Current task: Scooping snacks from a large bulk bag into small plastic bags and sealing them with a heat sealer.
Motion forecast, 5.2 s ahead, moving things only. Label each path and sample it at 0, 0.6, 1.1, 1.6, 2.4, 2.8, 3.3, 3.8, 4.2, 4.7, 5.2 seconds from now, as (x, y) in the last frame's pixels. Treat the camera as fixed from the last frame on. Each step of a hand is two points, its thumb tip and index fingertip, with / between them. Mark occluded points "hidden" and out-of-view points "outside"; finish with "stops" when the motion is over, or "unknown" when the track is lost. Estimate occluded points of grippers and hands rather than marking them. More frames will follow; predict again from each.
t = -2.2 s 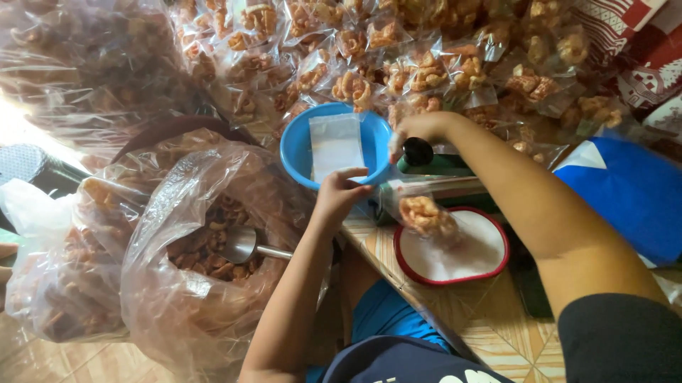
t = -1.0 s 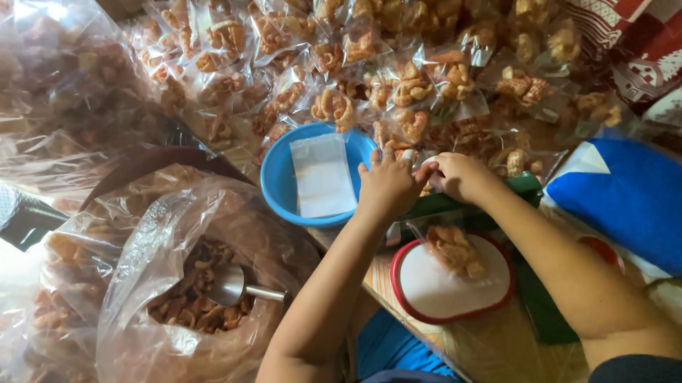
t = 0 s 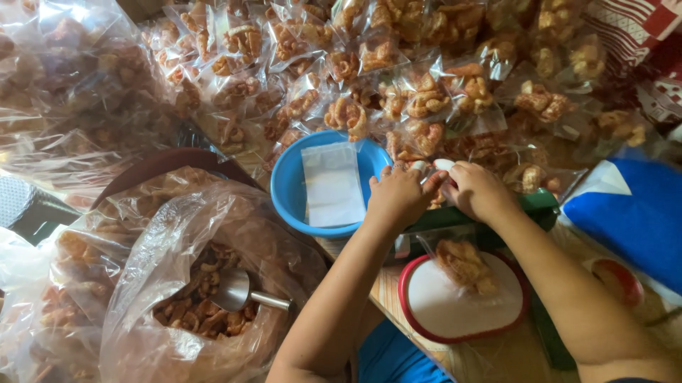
small clear snack bag: (464, 266) (464, 266) (447, 266) (363, 309) hidden hidden hidden hidden hidden hidden hidden
small clear snack bag: hidden hidden hidden hidden hidden hidden (317, 211) (324, 198) (295, 215) (131, 371) outside
metal scoop: (237, 290) (237, 290) (237, 290) (237, 290) (237, 290) (237, 290) (237, 290) (237, 290) (237, 290) (236, 285) (238, 265)
green heat sealer: (469, 221) (478, 230) (434, 233) stops
left hand: (446, 173)/(422, 180) (447, 212)/(429, 166) (431, 279)/(411, 256) (353, 348)/(295, 290) outside/(175, 366) (331, 269)/(324, 247) (333, 249)/(339, 240) (329, 198)/(310, 177) (272, 211)/(266, 187) outside outside
right hand: (444, 188)/(458, 190) (460, 188)/(454, 166) (460, 283)/(464, 249) (378, 380)/(358, 304) unknown

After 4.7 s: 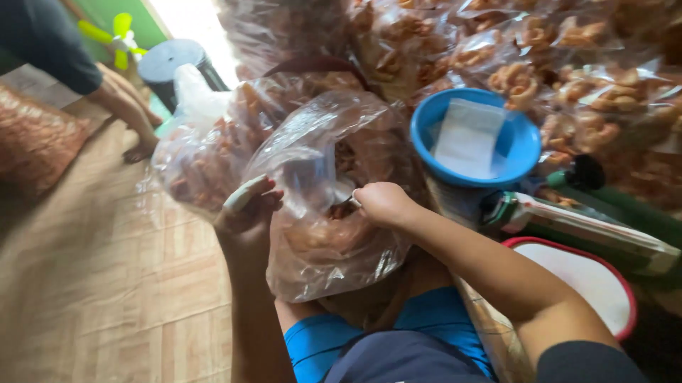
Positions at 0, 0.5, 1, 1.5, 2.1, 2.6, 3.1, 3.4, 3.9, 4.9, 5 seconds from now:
small clear snack bag: (298, 186) (253, 260) (275, 268) (287, 271) (278, 262) (287, 196) (321, 182) (332, 181) (322, 182) (330, 181) (313, 185)
metal scoop: (341, 194) (338, 183) (325, 182) (322, 208) (314, 184) (351, 175) (367, 174) (365, 173) (354, 170) (318, 188) (314, 191)
left hand: (275, 199)/(262, 180) (222, 258)/(213, 251) (250, 253)/(239, 246) (271, 252)/(262, 242) (259, 249)/(254, 233) (283, 190)/(279, 163) (330, 181)/(331, 161) (339, 186)/(338, 163) (329, 186)/(328, 168) (355, 211)/(335, 162) (339, 206)/(315, 164)
right hand: (363, 211)/(369, 208) (359, 178)/(363, 182) (353, 177)/(350, 175) (339, 221)/(334, 212) (347, 202)/(346, 188) (380, 198)/(381, 182) (403, 192)/(412, 184) (407, 178)/(412, 177) (394, 173)/(398, 173) (331, 171)/(336, 140) (331, 165)/(334, 135)

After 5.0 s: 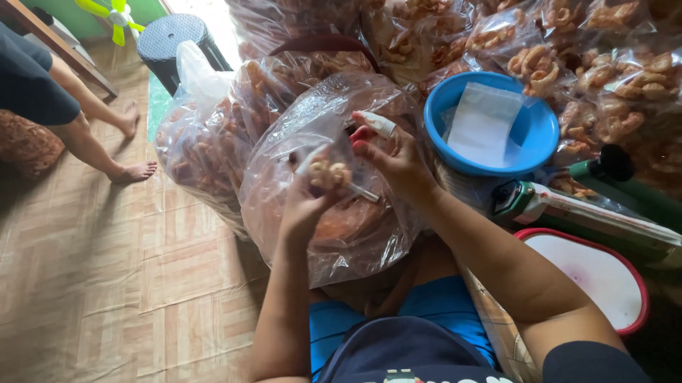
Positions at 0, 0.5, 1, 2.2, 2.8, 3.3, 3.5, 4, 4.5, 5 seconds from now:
small clear snack bag: (327, 170) (283, 200) (291, 204) (271, 216) (284, 209) (306, 200) (345, 193) (468, 204) (540, 229) (559, 232)
golden fried snack piece: hidden hidden hidden hidden hidden hidden (413, 153) (520, 208) (575, 226) (588, 230)
left hand: (354, 193)/(330, 148) (307, 225)/(276, 182) (310, 226)/(289, 193) (289, 238)/(259, 203) (304, 234)/(275, 197) (327, 227)/(293, 187) (365, 221)/(337, 172) (468, 240)/(480, 176) (521, 264)/(542, 207) (535, 265)/(562, 201)
right hand: (347, 151)/(351, 119) (351, 166)/(348, 165) (351, 165)/(350, 163) (326, 204)/(329, 192) (325, 199)/(325, 206) (340, 176)/(341, 156) (416, 155)/(440, 118) (530, 216)/(552, 176) (600, 237)/(615, 210) (619, 248)/(634, 226)

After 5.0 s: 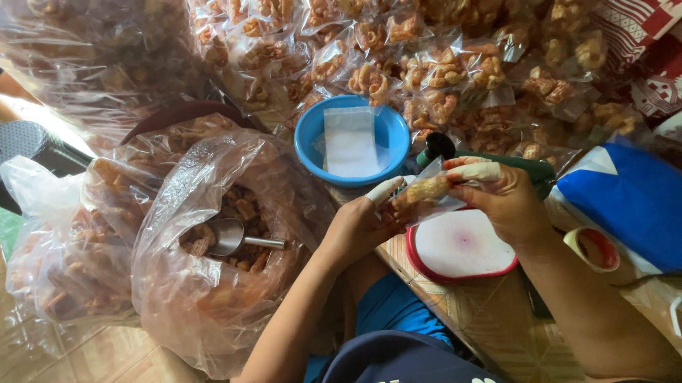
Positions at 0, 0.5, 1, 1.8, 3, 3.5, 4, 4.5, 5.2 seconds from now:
small clear snack bag: (416, 198) (429, 203) (443, 191) (482, 214) (447, 210) (466, 219) stops
green heat sealer: (485, 179) (485, 179) (485, 179) (485, 179) (485, 179) (465, 179) (475, 186) (471, 186) (461, 175)
golden fried snack piece: (424, 190) (437, 200) (435, 193) hidden hidden hidden hidden hidden hidden
left hand: (404, 234)/(399, 175) (420, 234)/(415, 183) (434, 226)/(427, 172) (493, 204)/(495, 176) (405, 181)/(395, 160) (386, 180)/(382, 156) (427, 165)/(435, 162) (431, 159)/(428, 151) (458, 131)/(437, 95)
right hand: (448, 195)/(449, 174) (452, 206)/(454, 187) (548, 197)/(533, 157) (497, 213)/(512, 185) (465, 174)/(472, 158) (424, 153)/(404, 146) (480, 167)/(461, 161) (469, 158)/(459, 153) (462, 156)/(463, 158)

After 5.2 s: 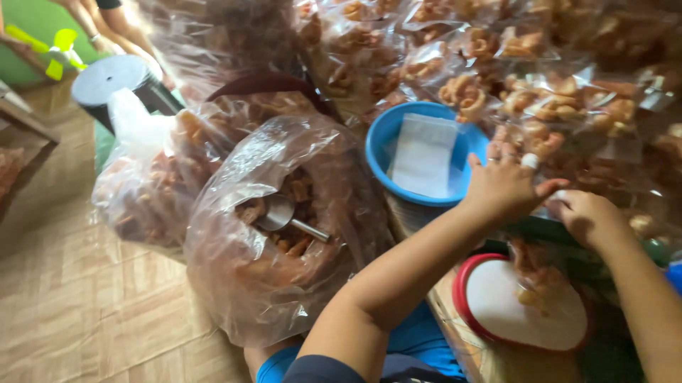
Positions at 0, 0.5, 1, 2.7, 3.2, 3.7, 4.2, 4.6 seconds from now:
small clear snack bag: hidden hidden hidden hidden (439, 154) (442, 170) (413, 279) (371, 270)
left hand: (564, 183)/(551, 136) (566, 184)/(547, 139) (652, 176)/(622, 154) (452, 257)/(458, 234) (474, 211)/(457, 190) (448, 208)/(458, 184) (389, 256)/(393, 218) (364, 263)/(355, 225)
right hand: (552, 206)/(552, 208) (554, 202)/(566, 209) (639, 204)/(647, 189) unknown

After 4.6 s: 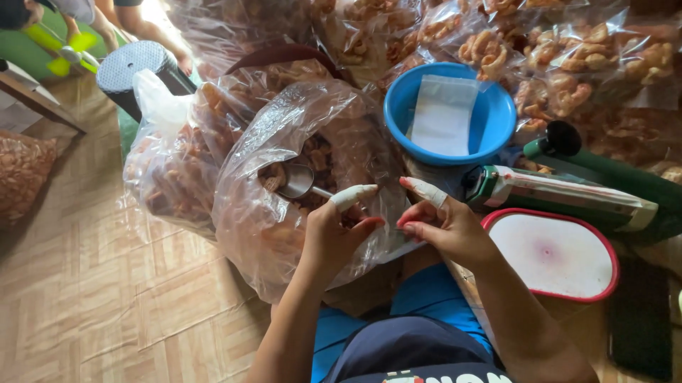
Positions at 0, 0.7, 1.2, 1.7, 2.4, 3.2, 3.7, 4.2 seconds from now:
small clear snack bag: (390, 232) (366, 233) (355, 236) (252, 245) (218, 257) (236, 246) (258, 224) (298, 179)
metal scoop: (299, 181) (299, 181) (299, 181) (296, 175) (298, 185) (280, 193) (306, 173) (344, 164)
left hand: (383, 224)/(373, 187) (374, 238)/(361, 239) (358, 247)/(357, 231) (231, 256)/(236, 233) (210, 271)/(196, 249) (221, 266)/(215, 239) (249, 234)/(252, 207) (299, 177)/(307, 162)
right hand: (404, 228)/(400, 194) (374, 214)/(372, 182) (356, 221)/(353, 206) (323, 186)/(328, 196) (313, 181)/(320, 186) (298, 205)/(291, 207) (332, 200)/(327, 184) (378, 197)/(379, 180)

